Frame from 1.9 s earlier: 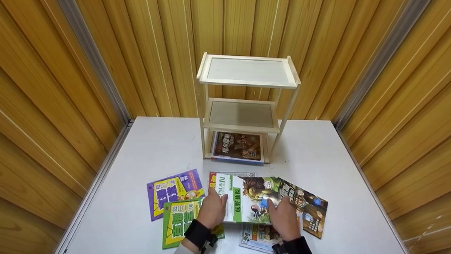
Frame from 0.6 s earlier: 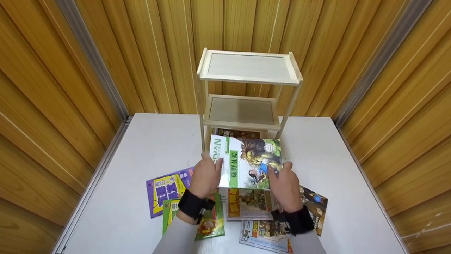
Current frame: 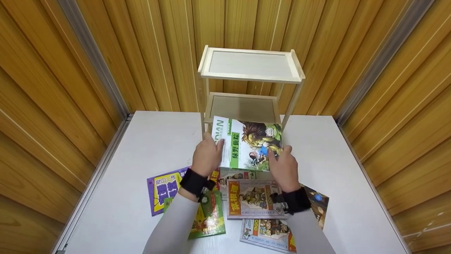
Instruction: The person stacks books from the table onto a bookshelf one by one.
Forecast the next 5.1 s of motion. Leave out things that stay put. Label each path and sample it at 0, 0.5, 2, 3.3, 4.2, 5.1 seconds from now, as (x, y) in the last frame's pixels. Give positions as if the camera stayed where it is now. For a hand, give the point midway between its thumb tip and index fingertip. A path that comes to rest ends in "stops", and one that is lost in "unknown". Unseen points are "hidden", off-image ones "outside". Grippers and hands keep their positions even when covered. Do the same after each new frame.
white and green book with lion cover: (246, 145) (245, 125) (243, 118) (246, 118) (244, 111) (243, 110)
left hand: (221, 141) (219, 122) (224, 115) (231, 143) (232, 134) (232, 137)
right hand: (279, 152) (279, 130) (275, 123) (262, 147) (260, 137) (258, 147)

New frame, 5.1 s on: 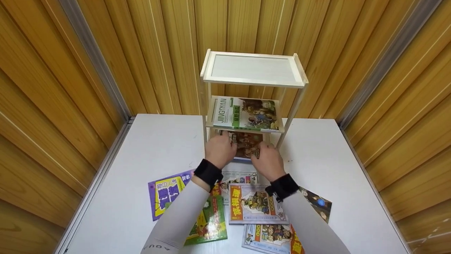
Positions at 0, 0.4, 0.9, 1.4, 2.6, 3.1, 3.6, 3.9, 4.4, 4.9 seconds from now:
left hand: (235, 141) (240, 164) (239, 187) (238, 187) (237, 208) (242, 213) (240, 211) (238, 205) (233, 199) (229, 198)
right hand: (261, 151) (258, 171) (269, 192) (268, 193) (282, 208) (284, 209) (283, 209) (283, 207) (283, 200) (279, 204)

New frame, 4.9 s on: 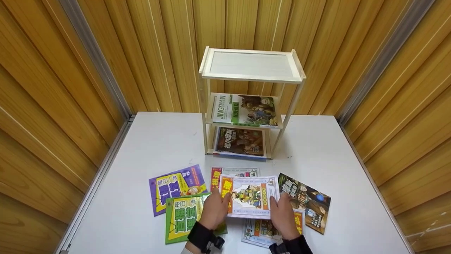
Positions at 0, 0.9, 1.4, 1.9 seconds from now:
pale lavender cartoon book with red and yellow title: (249, 197) (247, 185) (249, 160) (253, 127)
left hand: (229, 193) (227, 184) (230, 161) (231, 127)
right hand: (278, 199) (275, 187) (280, 162) (283, 132)

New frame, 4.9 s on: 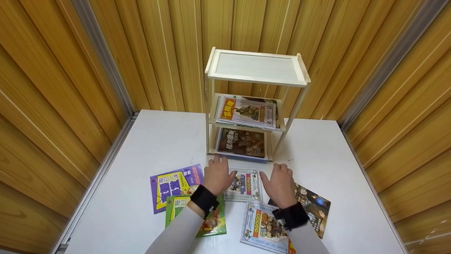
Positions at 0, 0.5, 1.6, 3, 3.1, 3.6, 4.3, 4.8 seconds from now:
left hand: (234, 168) (229, 188) (224, 197) (177, 205) (178, 206) (175, 213) stops
right hand: (272, 170) (277, 192) (275, 201) (218, 194) (219, 196) (221, 206) (221, 212) (222, 211)

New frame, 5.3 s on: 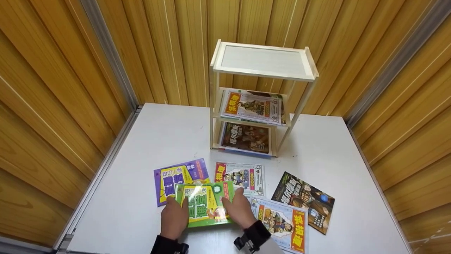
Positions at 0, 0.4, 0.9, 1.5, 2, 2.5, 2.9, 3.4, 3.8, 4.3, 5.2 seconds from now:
green and yellow workbook: (205, 204) (219, 197) (245, 201) (245, 201) (244, 199) (246, 188) (248, 176) (255, 151) (259, 132) (258, 105) (258, 108)
left hand: (185, 203) (199, 194) (224, 192) (225, 193) (224, 192) (225, 182) (227, 170) (234, 145) (236, 124) (237, 100) (240, 99)
right hand: (234, 195) (248, 189) (272, 196) (273, 197) (272, 198) (274, 188) (278, 177) (285, 153) (290, 132) (285, 106) (283, 111)

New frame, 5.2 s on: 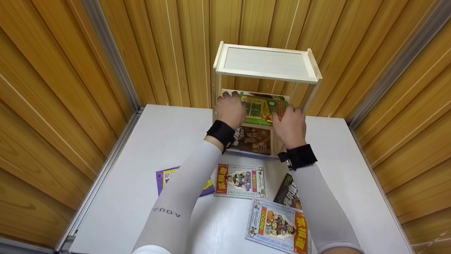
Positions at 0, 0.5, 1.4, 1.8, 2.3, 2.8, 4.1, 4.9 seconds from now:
left hand: (242, 101) (239, 118) (230, 168) (227, 181) (227, 193) (251, 198) (258, 214) (260, 219)
right hand: (285, 113) (293, 131) (286, 179) (291, 192) (293, 207) (304, 211) (308, 222) (307, 230)

